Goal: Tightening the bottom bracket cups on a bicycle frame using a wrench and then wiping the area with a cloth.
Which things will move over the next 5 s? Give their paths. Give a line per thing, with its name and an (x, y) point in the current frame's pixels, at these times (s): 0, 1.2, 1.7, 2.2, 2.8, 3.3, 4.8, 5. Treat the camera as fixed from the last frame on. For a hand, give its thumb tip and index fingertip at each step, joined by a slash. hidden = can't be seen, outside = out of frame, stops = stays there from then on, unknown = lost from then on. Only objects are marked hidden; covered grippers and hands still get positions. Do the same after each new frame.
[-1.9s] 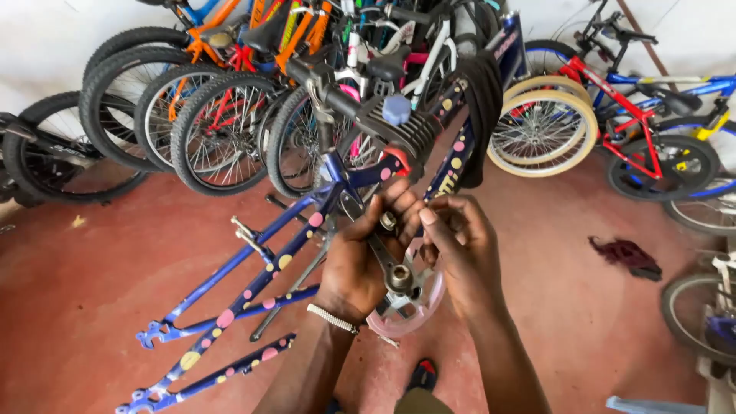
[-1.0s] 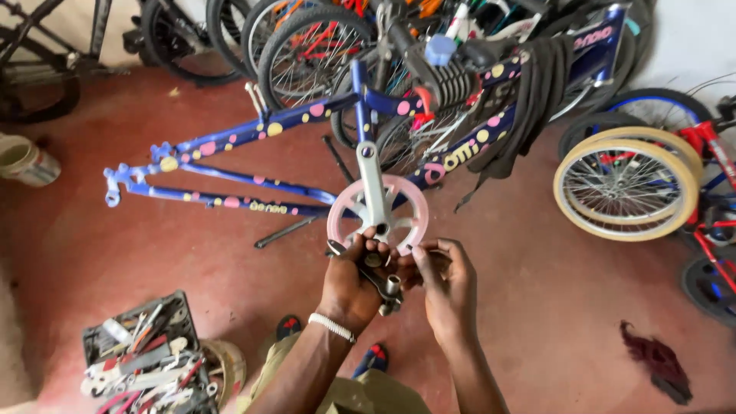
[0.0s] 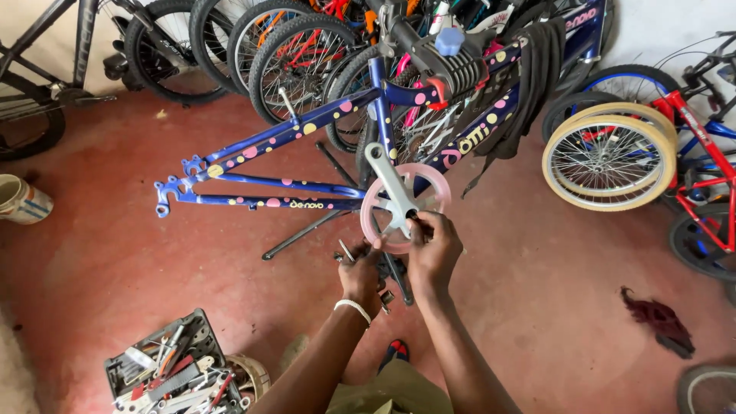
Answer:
left hand: (382, 237)/(377, 242) (389, 250)/(386, 250) (386, 251)/(383, 248) (387, 253)/(384, 249) (390, 256)/(385, 252) stops
right hand: (409, 218)/(420, 213) (411, 222)/(414, 211) (414, 217)/(420, 210) (410, 218)/(419, 218) (410, 218)/(411, 215) (421, 224)/(427, 217) (413, 209)/(421, 218) (417, 205)/(417, 222)

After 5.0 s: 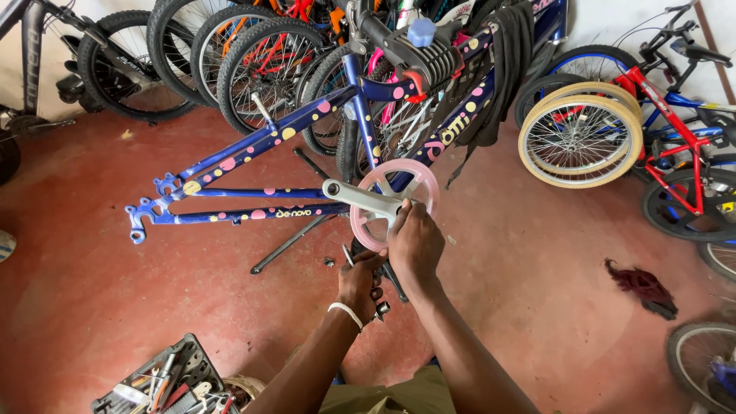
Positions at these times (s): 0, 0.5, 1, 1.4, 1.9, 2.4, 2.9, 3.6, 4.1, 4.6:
socket wrench with black handle: (376, 294) (376, 291) (375, 273) (389, 251) (418, 248) (425, 235) (419, 219) (414, 218) (409, 219) (400, 233)
left hand: (387, 253)/(379, 257) (377, 245)/(372, 259) (333, 236)/(352, 256) (353, 217)/(370, 249) (386, 246)/(402, 253) (389, 260)/(391, 265) (418, 233)/(402, 222) (434, 226)/(389, 221) (433, 225)/(392, 226) (337, 188)/(335, 182)
right hand: (405, 202)/(407, 219) (413, 204)/(398, 230) (395, 253)/(387, 270) (407, 263)/(393, 254) (435, 241)/(431, 230) (430, 232)/(428, 226) (418, 229)/(421, 209) (419, 226)/(420, 215) (408, 235)/(413, 205) (401, 224)/(412, 210)

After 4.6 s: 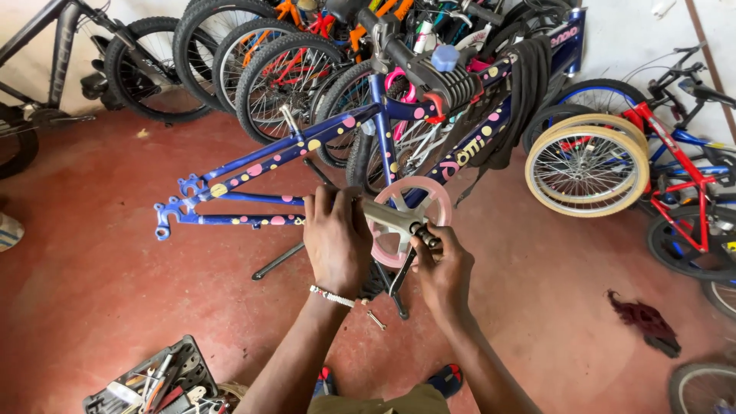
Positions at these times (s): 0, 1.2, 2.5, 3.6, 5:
left hand: (359, 201)/(357, 195) (374, 217)/(369, 210) (396, 209)/(396, 189) (393, 302)/(393, 308) (460, 185)/(473, 160)

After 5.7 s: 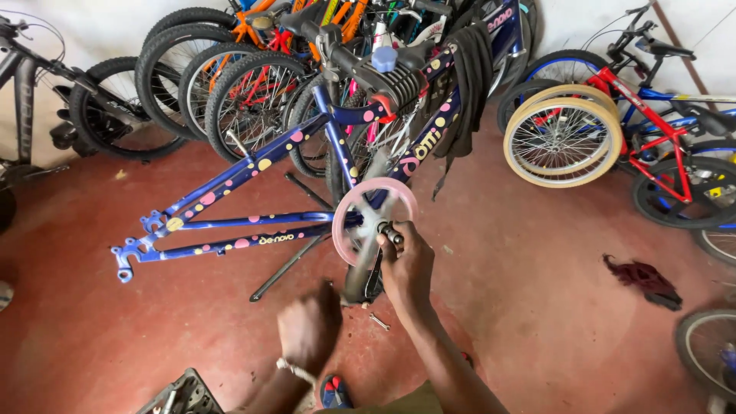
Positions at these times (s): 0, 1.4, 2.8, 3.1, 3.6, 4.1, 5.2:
left hand: (328, 295)/(328, 298) (353, 254)/(354, 261) (347, 263)/(350, 258) (352, 216)/(355, 223) (368, 287)/(368, 302) (436, 210)/(440, 203) (369, 260)/(372, 243)
right hand: (380, 237)/(388, 230) (385, 239)/(387, 229) (403, 243)/(387, 217) (403, 243)/(387, 219) (386, 240)/(391, 221) (385, 247)/(384, 229) (393, 245)/(399, 237)

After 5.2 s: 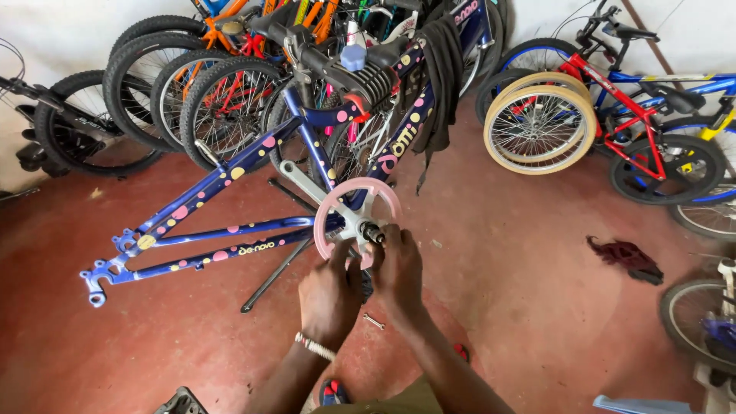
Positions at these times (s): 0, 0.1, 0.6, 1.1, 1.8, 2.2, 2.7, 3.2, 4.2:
left hand: (352, 262)/(354, 245) (358, 243)/(364, 210) (325, 242)/(342, 201) (329, 251)/(344, 204) (350, 277)/(342, 256) (344, 237)/(334, 200) (320, 232)/(313, 240) (352, 226)/(347, 223) (337, 213)/(333, 191)

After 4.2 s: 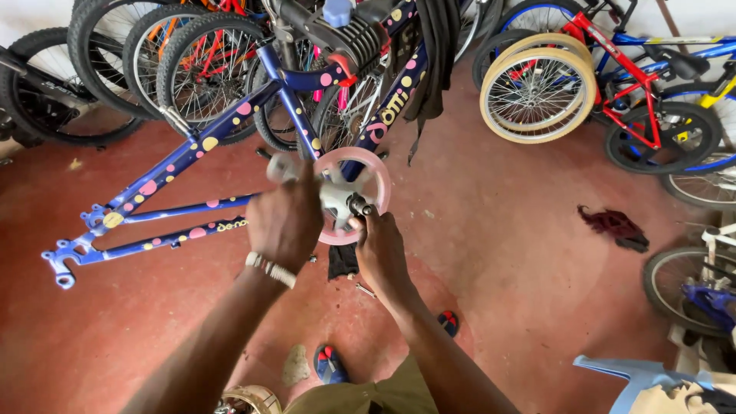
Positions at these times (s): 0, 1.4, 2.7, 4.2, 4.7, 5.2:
crankset with pink chainring guard: (348, 194) (346, 199) (345, 199) (340, 198) (348, 197) (329, 182)
socket wrench with black handle: (360, 207) (359, 209) (357, 211) (334, 215) (347, 197) (349, 195)
left hand: (318, 186)/(313, 162) (304, 189)/(297, 203) (286, 224)/(282, 231) (317, 165)/(325, 165) (274, 147)/(293, 153) (193, 205)/(203, 198)
right hand: (353, 219)/(361, 218) (360, 220)/(375, 215) (357, 227)/(372, 227) (341, 193)/(351, 202) (330, 194)/(347, 210) (341, 198)/(353, 191)

